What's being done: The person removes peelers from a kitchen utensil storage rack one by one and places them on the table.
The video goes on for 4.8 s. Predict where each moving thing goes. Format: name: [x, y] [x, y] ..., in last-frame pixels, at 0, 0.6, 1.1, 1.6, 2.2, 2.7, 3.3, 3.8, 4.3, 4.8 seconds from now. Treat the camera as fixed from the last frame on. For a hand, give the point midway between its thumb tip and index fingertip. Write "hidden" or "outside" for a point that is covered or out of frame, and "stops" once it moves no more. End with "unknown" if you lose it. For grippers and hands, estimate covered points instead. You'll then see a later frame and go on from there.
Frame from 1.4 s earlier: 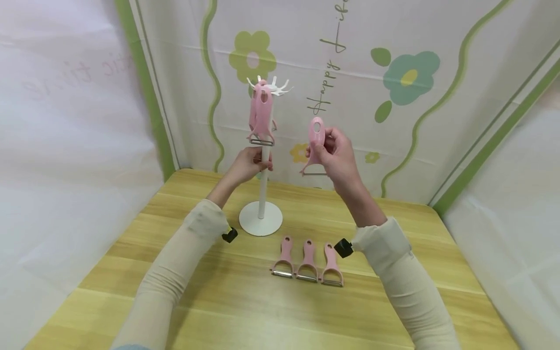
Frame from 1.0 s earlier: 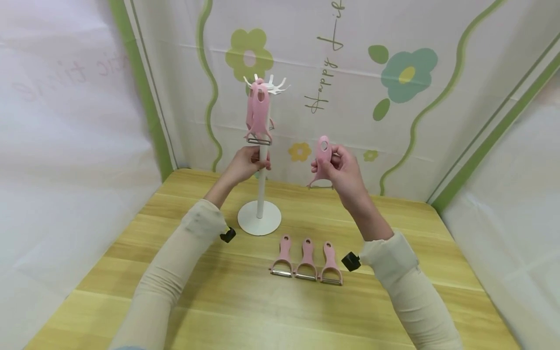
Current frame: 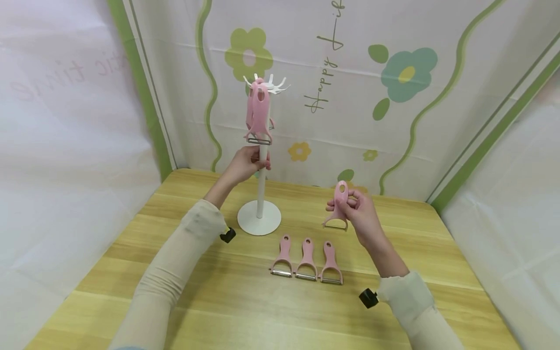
pink peeler: [339, 206] [350, 230] [356, 248] [359, 262] [358, 263] stops
right hand: [337, 198] [349, 223] [357, 239] [360, 252] [359, 254] [355, 256] [357, 252] [351, 235] [336, 218] [307, 186]

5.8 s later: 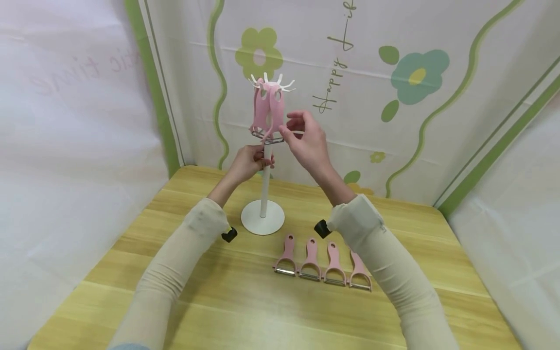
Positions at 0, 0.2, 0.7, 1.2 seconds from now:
right hand: [283, 121] [276, 112] [272, 111] [279, 110]

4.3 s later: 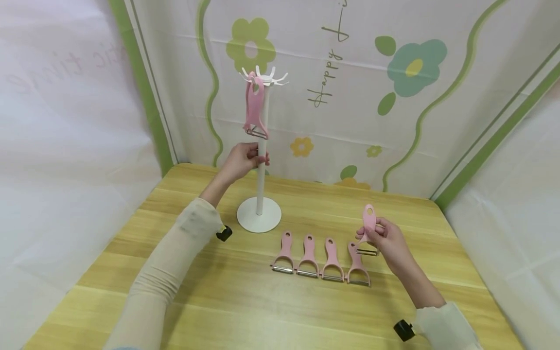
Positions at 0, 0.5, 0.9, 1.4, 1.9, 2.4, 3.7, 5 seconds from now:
pink peeler: [368, 229] [380, 247] [384, 256] [382, 263] [380, 265] [380, 264] [375, 255] hidden
right hand: [365, 228] [378, 242] [385, 250] [386, 258] [384, 259] [385, 257] [337, 174] [258, 111]

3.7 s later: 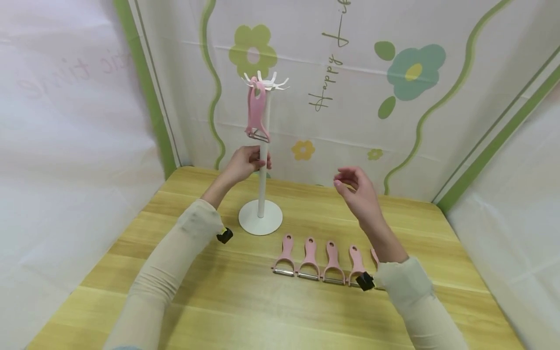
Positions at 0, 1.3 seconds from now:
right hand: [338, 176] [260, 114]

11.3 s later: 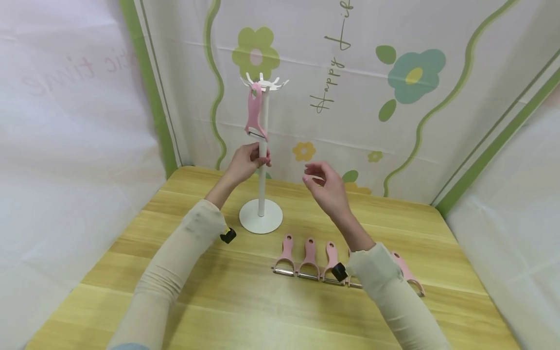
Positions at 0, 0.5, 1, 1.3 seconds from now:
right hand: [305, 172] [288, 150] [270, 129] [260, 120]

